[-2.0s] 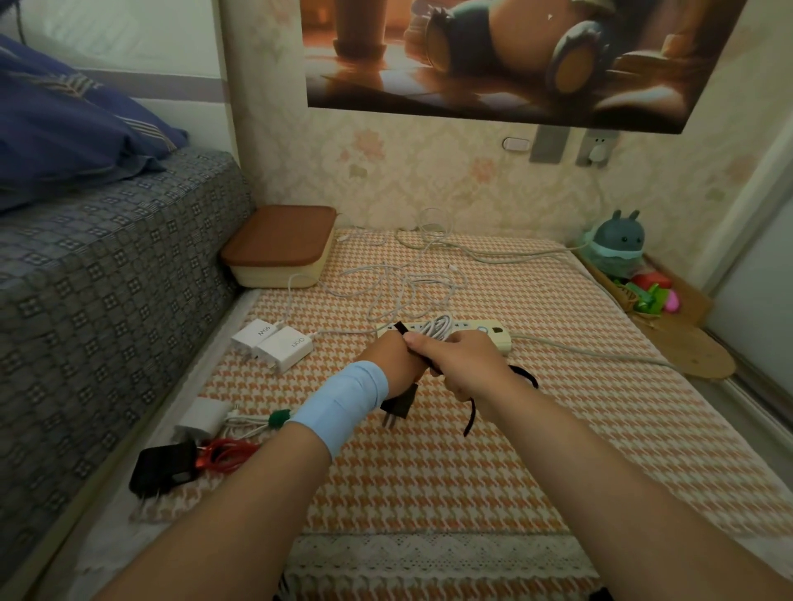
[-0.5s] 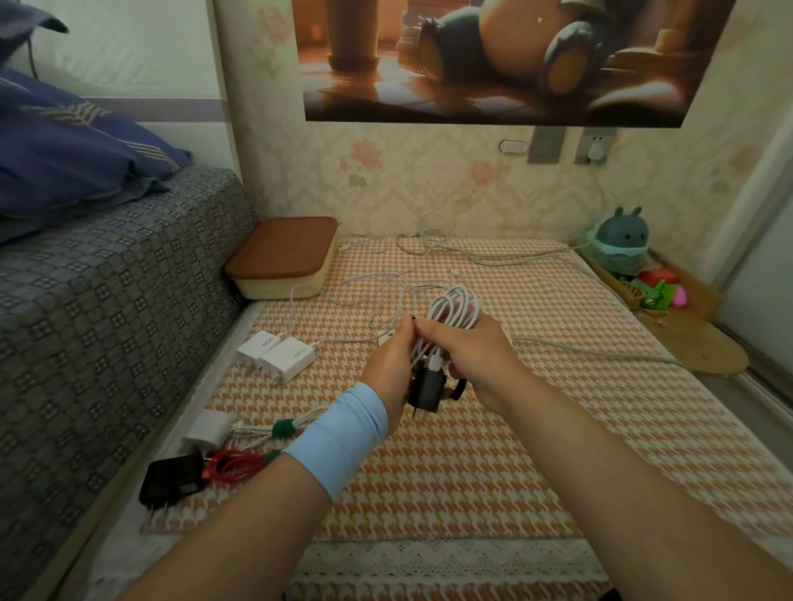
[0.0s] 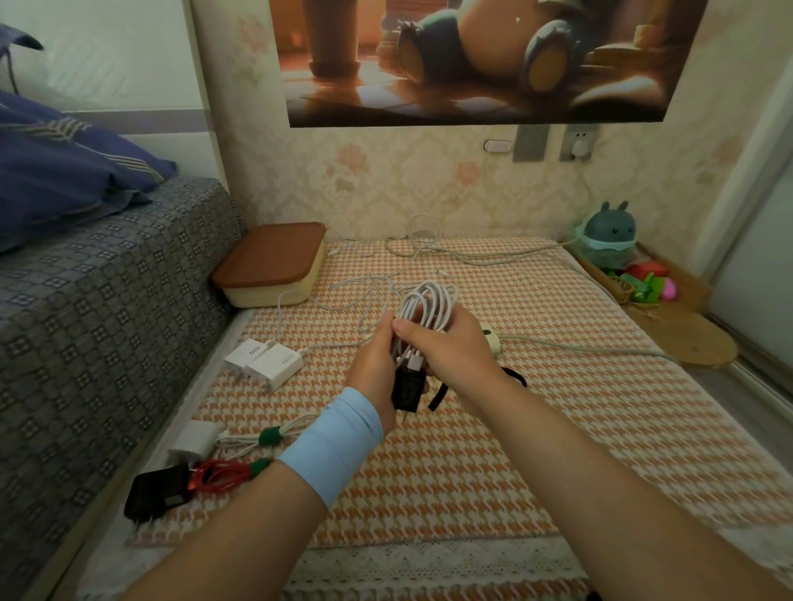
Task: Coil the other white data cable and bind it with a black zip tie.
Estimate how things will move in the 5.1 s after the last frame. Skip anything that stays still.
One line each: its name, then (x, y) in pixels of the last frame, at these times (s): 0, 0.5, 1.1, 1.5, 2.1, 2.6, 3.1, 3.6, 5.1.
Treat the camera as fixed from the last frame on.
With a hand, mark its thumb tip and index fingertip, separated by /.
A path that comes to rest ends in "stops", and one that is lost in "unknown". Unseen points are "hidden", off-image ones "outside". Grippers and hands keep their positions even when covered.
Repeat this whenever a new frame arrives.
white cable with black charger: (419, 332) (387, 324) (430, 404) (425, 385) (368, 402) (355, 387) (386, 378) (373, 389) (395, 434)
black cable tie: (439, 395) (406, 353) (427, 367) (414, 382) (388, 372) (366, 363) (402, 366) (393, 377) (407, 435)
left hand: (389, 313)/(424, 322) (367, 299)/(388, 322) (423, 364)/(411, 388) (410, 348)/(403, 374) (371, 369)/(369, 369) (356, 352)/(360, 368) (392, 338)/(398, 362) (390, 346)/(388, 364) (416, 415)/(411, 414)
right hand: (396, 319)/(404, 311) (428, 365)/(408, 368) (430, 355)/(418, 361) (423, 345)/(432, 318) (378, 367)/(376, 373) (369, 384)/(370, 380) (401, 371)/(413, 359) (396, 380)/(407, 374) (408, 435)/(419, 424)

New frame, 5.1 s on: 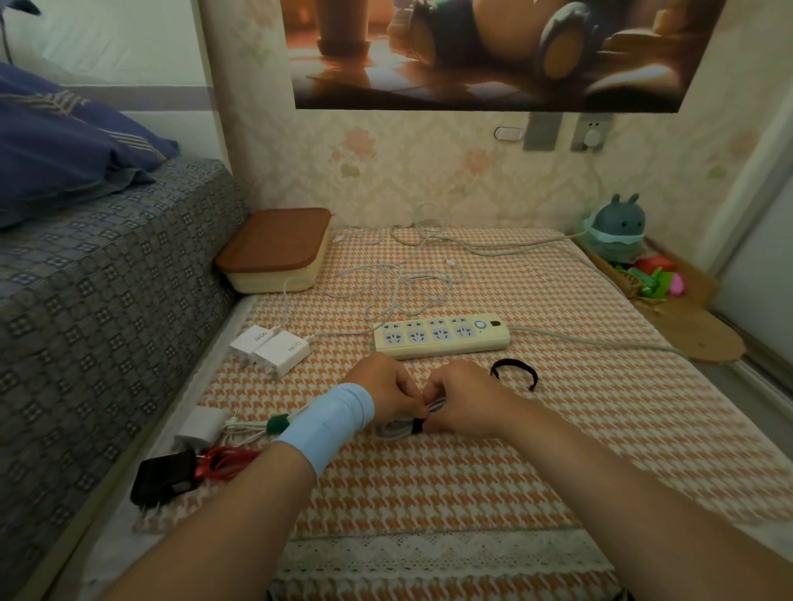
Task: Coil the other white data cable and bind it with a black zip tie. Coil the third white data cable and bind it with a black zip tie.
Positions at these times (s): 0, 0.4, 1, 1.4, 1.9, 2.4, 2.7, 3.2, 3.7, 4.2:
white cable with black charger: (406, 424) (402, 415) (383, 388) (294, 383) (245, 395) stops
black cable tie: (418, 425) (415, 413) (393, 388) (298, 384) (253, 397) stops
black cable tie: (514, 371) (514, 371) (514, 371) (514, 371) (514, 371) (514, 371) (514, 371) (501, 368) (500, 363) (491, 341)
black cable tie: hidden hidden hidden hidden hidden hidden hidden (502, 368) (500, 363) (487, 345)
left hand: (427, 405)/(421, 404) (403, 378)/(413, 371) (376, 385)/(381, 380) (277, 381)/(286, 375) (253, 351)/(259, 344) (322, 354)/(328, 326) (374, 341)/(377, 332) (510, 385)/(487, 378) (477, 360)/(481, 364) (482, 354)/(490, 353)
right hand: (419, 425)/(429, 415) (404, 412)/(412, 406) (398, 384)/(384, 377) (320, 384)/(307, 353) (311, 350)/(291, 334) (337, 339)/(331, 341) (405, 338)/(394, 351) (514, 372)/(508, 379) (511, 353)/(511, 344) (481, 353)/(481, 344)

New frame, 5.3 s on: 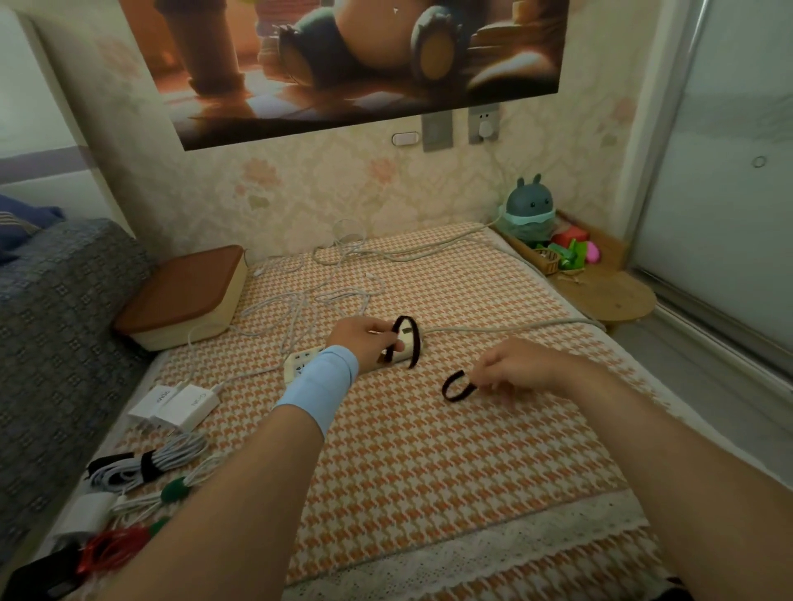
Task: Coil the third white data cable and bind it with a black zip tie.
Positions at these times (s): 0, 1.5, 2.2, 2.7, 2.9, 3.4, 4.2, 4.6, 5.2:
black cable tie: (404, 341) hidden (473, 349) stops
black cable tie: (457, 385) (434, 369) stops
white GaN charger with white cable: (187, 406) (187, 406) (209, 397) (200, 370) (221, 395) (288, 508) (285, 504) (263, 512) (284, 505)
left hand: (390, 338)/(395, 343) (412, 333)/(416, 324) (207, 397)/(206, 385) (203, 387)/(204, 357) (220, 411)/(227, 373) (320, 493)/(313, 464) (224, 363)/(248, 371) (242, 368)/(210, 439) (183, 371)/(186, 370)
right hand: (471, 375)/(472, 387) (445, 339)/(430, 344) (237, 403)/(228, 371) (237, 343)/(239, 347) (244, 355)/(251, 359) (345, 355)/(342, 345) (287, 417)/(277, 410) (242, 399)/(237, 392) (303, 355)/(300, 361)

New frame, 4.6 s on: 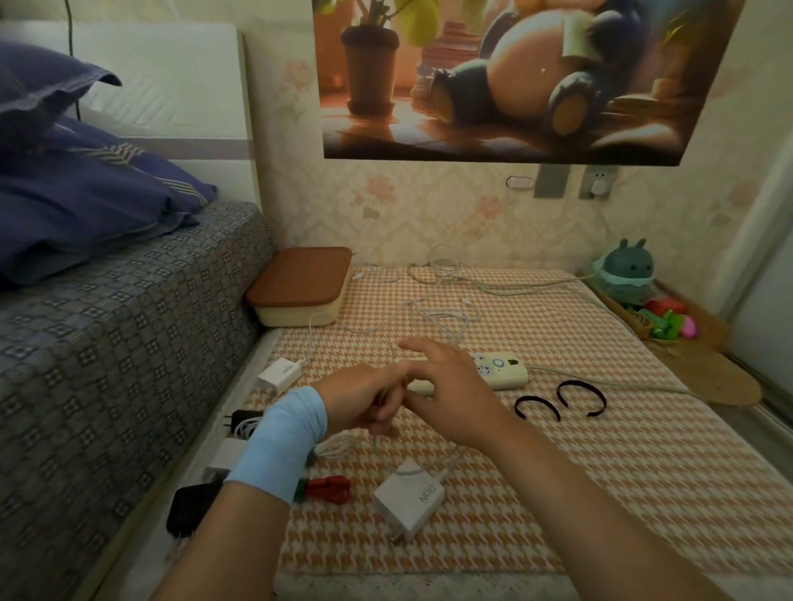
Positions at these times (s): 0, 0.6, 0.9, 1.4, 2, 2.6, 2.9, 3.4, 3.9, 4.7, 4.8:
white GaN charger with white cable: (410, 496) (408, 496) (408, 494) (406, 493) (400, 492) (400, 491) (394, 492) stops
left hand: (418, 362)/(390, 417) (331, 352)/(347, 352) (379, 357)/(408, 315) (409, 338)/(392, 370) (307, 339)/(313, 309) (375, 323)/(367, 335) (276, 281)/(280, 291) (415, 339)/(413, 366) (370, 310)/(355, 347) (277, 288)/(293, 312) (274, 290)/(287, 315)
right hand: (396, 389)/(389, 382) (445, 363)/(441, 368) (428, 364)/(425, 359) (425, 365)/(424, 350) (435, 349)/(429, 354) (453, 343)/(451, 344) (458, 362)/(469, 384) (407, 356)/(412, 336) (390, 386)/(403, 323) (414, 375)/(415, 402) (411, 367)/(403, 390)

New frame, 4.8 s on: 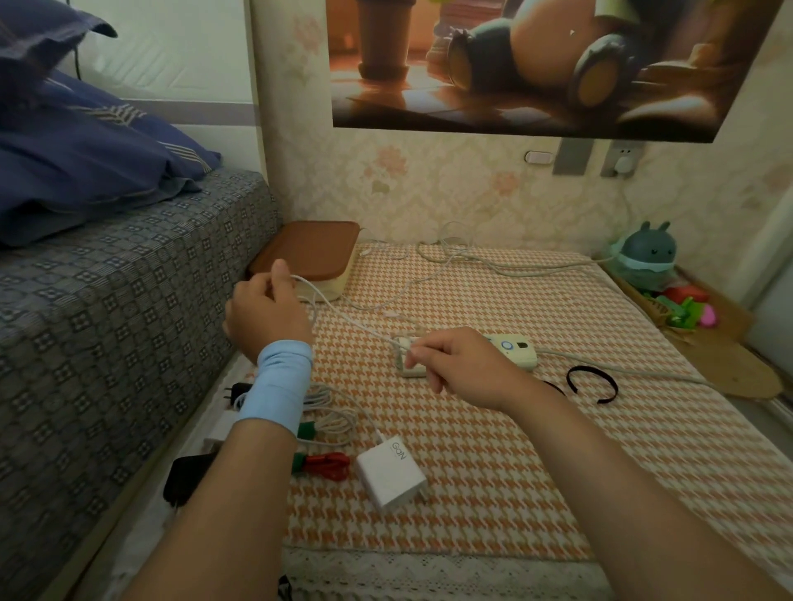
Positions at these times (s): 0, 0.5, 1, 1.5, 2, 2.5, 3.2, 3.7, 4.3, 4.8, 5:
left hand: (274, 259)/(288, 286) (422, 315)/(435, 330) (311, 248)/(303, 279) (408, 313)/(439, 300) (369, 312)/(381, 333) (287, 283)/(303, 287) (381, 315)/(401, 280) (391, 294)/(366, 331) (293, 282)/(289, 301) (388, 362)/(419, 340) (388, 363)/(388, 359)
right hand: (416, 345)/(407, 368) (422, 321)/(419, 357) (441, 361)/(453, 388) (429, 345)/(417, 365) (416, 382)/(430, 405) (452, 335)/(445, 328) (412, 357)/(425, 388) (451, 367)/(456, 385) (414, 375)/(434, 408) (390, 356)/(386, 387) (390, 385)/(420, 397)

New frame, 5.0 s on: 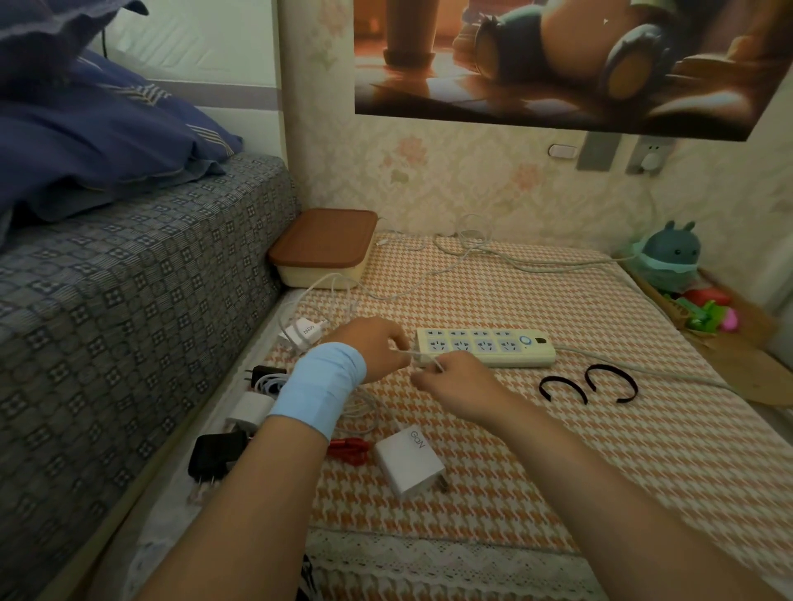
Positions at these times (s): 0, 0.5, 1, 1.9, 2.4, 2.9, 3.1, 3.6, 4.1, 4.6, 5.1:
white GaN charger with white cable: (410, 461) (457, 464) (536, 418) (598, 440) (587, 437) (549, 461) (576, 453) (541, 438) (530, 418) (462, 368) (506, 414)
left hand: (409, 352)/(408, 348) (423, 373)/(422, 367) (502, 343)/(483, 357) (494, 352)/(451, 362) (447, 277)/(466, 297) (439, 291)/(453, 310) (434, 321)/(448, 345) (438, 311)/(439, 316) (420, 302)/(421, 307) (428, 314)/(425, 314) (411, 310)/(424, 332)
right hand: (411, 374)/(441, 387) (432, 425)/(446, 425) (533, 361)/(545, 381) (557, 327)/(565, 345) (520, 317)/(557, 347) (498, 342)/(481, 376) (502, 361)/(493, 368) (458, 370)/(471, 357) (541, 372)/(499, 354) (435, 381)/(441, 343) (475, 344)/(470, 377)

